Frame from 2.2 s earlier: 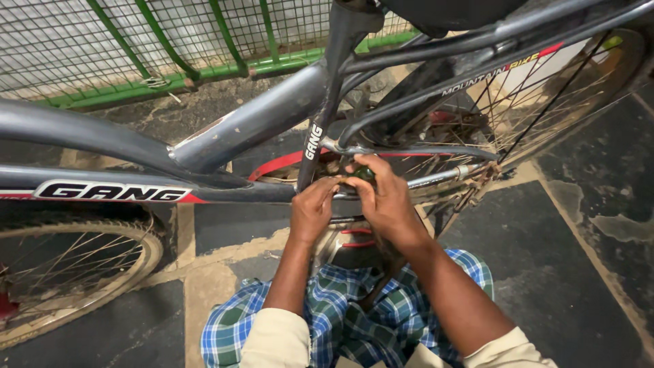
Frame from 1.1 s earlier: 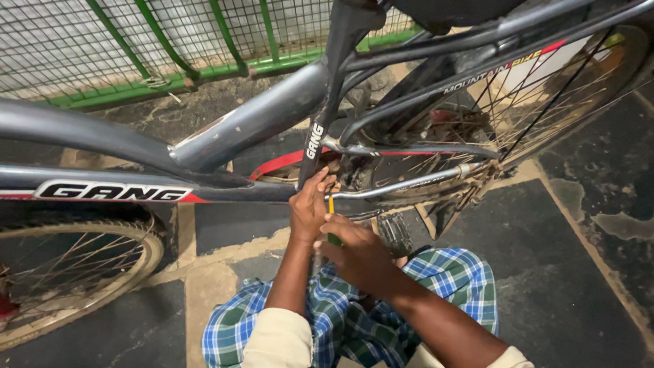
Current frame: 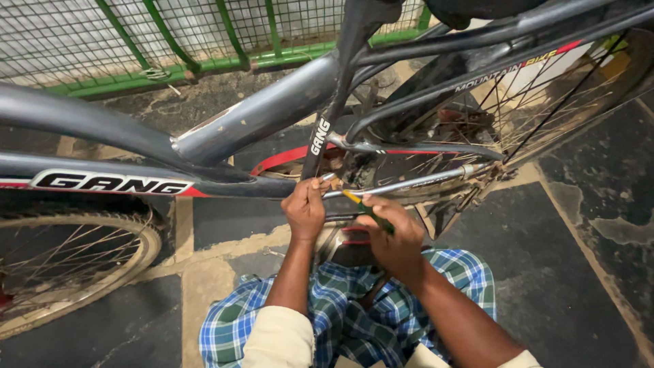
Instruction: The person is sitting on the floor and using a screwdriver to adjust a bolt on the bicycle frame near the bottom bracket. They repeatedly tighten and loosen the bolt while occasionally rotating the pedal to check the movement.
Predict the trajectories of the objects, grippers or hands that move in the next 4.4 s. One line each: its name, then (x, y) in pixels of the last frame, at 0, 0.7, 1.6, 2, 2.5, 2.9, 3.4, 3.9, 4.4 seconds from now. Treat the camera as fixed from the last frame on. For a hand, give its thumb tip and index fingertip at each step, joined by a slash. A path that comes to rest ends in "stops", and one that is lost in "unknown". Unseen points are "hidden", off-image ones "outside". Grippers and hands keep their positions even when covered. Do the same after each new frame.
green and yellow screwdriver: (368, 211) (372, 188) (366, 191) (377, 187) (375, 182) (373, 178) (369, 178) (365, 182) (362, 176)
left hand: (314, 180)/(318, 180) (315, 181)/(321, 179) (318, 182)/(322, 176) (320, 181)/(323, 175) (328, 183)/(325, 164) (323, 197)/(334, 172) (325, 193)/(333, 168) (325, 195)/(333, 171) (323, 190)/(325, 165)
right hand: (364, 215)/(384, 209) (383, 194)/(396, 179) (375, 201)/(378, 193) (383, 191)/(400, 176) (382, 186)/(397, 176) (379, 180)/(391, 167) (371, 179)/(384, 168) (369, 181)/(378, 169) (365, 179)/(373, 163)

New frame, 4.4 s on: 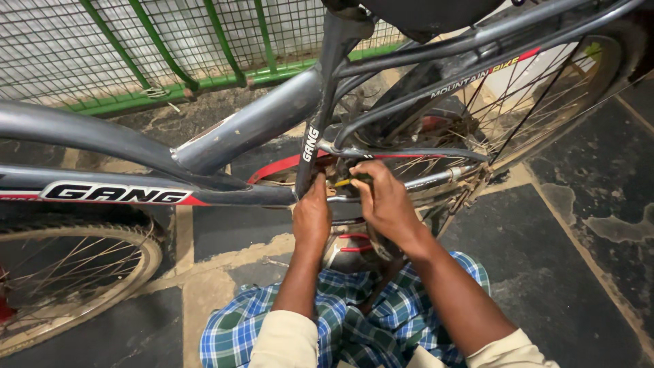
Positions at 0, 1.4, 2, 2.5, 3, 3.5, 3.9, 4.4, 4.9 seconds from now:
right hand: (356, 183)/(363, 167) (354, 180)/(360, 164) (356, 178)/(372, 162) (360, 180)/(364, 165) (352, 185)/(356, 172) (350, 180)/(354, 164) (352, 181)/(354, 164) (351, 183)/(355, 169) (347, 176)/(351, 152)

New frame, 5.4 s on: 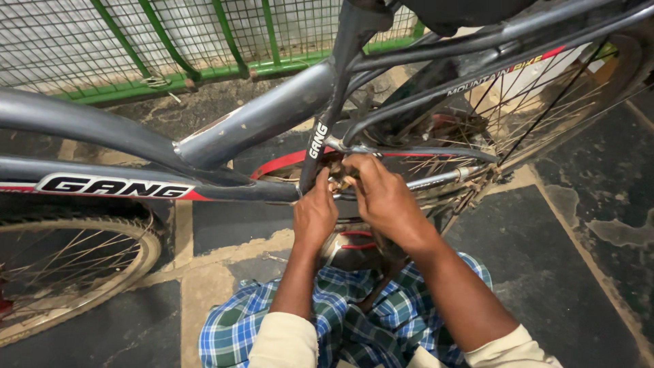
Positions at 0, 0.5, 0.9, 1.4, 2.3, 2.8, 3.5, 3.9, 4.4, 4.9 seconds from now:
green and yellow screwdriver: (347, 176) (366, 193) (371, 182) (354, 180) (349, 183) (347, 180) (346, 178) (347, 179) (350, 181) (343, 178)
right hand: (354, 182)/(349, 161) (370, 196)/(382, 184) (376, 182)/(393, 159) (352, 182)/(358, 164) (355, 190)/(360, 177) (352, 182)/(352, 166) (351, 181)/(351, 165) (351, 181)/(357, 165) (352, 182)/(360, 166) (341, 178)/(347, 160)

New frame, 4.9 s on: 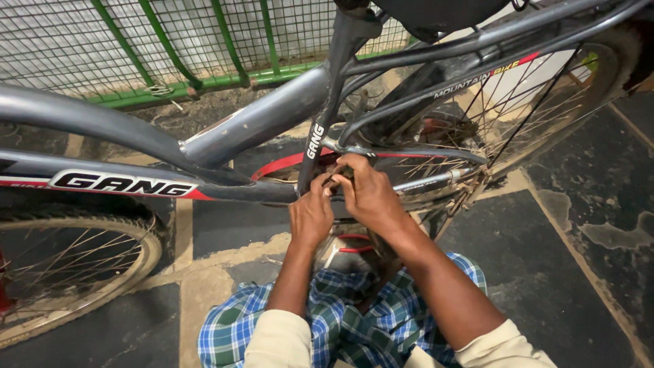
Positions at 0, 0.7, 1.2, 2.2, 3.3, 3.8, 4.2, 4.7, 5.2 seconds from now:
green and yellow screwdriver: (340, 176) (351, 179) (349, 185) (350, 180) (327, 185) (342, 190) (354, 193) (371, 198) (355, 185)
right hand: (338, 177)/(344, 158) (350, 183)/(359, 166) (350, 186)/(362, 168) (350, 178)/(361, 161) (330, 189)/(333, 173) (353, 203)/(353, 192) (343, 203)/(345, 192) (369, 201)/(388, 192) (357, 183)/(366, 169)

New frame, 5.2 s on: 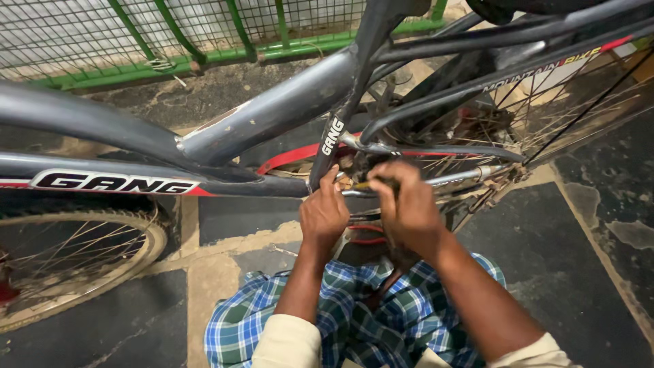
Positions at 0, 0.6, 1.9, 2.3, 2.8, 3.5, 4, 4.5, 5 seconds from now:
green and yellow screwdriver: (374, 185) (370, 182) (376, 190) (374, 200) (373, 186) (369, 177) (353, 177) (341, 177) (338, 172)
left hand: (338, 184)/(334, 165) (340, 188)/(335, 164) (335, 187)/(331, 161) (334, 186)/(331, 163) (339, 193)/(347, 179) (343, 184)/(347, 171) stops
right hand: (376, 183)/(388, 169) (369, 180)/(381, 167) (379, 187)/(393, 173) (377, 203)/(391, 198) (374, 188)/(391, 176) (353, 182)/(374, 162) (365, 193)/(347, 178) (385, 186)/(402, 157) (557, 63)/(589, 46)

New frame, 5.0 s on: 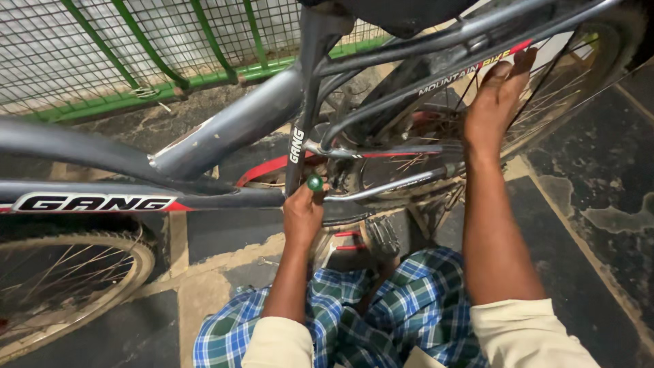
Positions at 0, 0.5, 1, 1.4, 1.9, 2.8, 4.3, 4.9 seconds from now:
green and yellow screwdriver: (315, 184) (312, 186) (312, 188) (314, 189) (316, 189) (302, 191) (329, 197) hidden
bicycle pedal: (380, 237) (380, 237) (380, 237) (380, 237) (376, 223) (354, 223) hidden hidden
right hand: (504, 66)/(532, 49) (419, 170)/(428, 160) (413, 145)/(421, 148) (369, 223)/(388, 210) (357, 236)/(385, 212) (342, 247)/(363, 199) (332, 214)/(345, 198) (321, 201)/(334, 195)

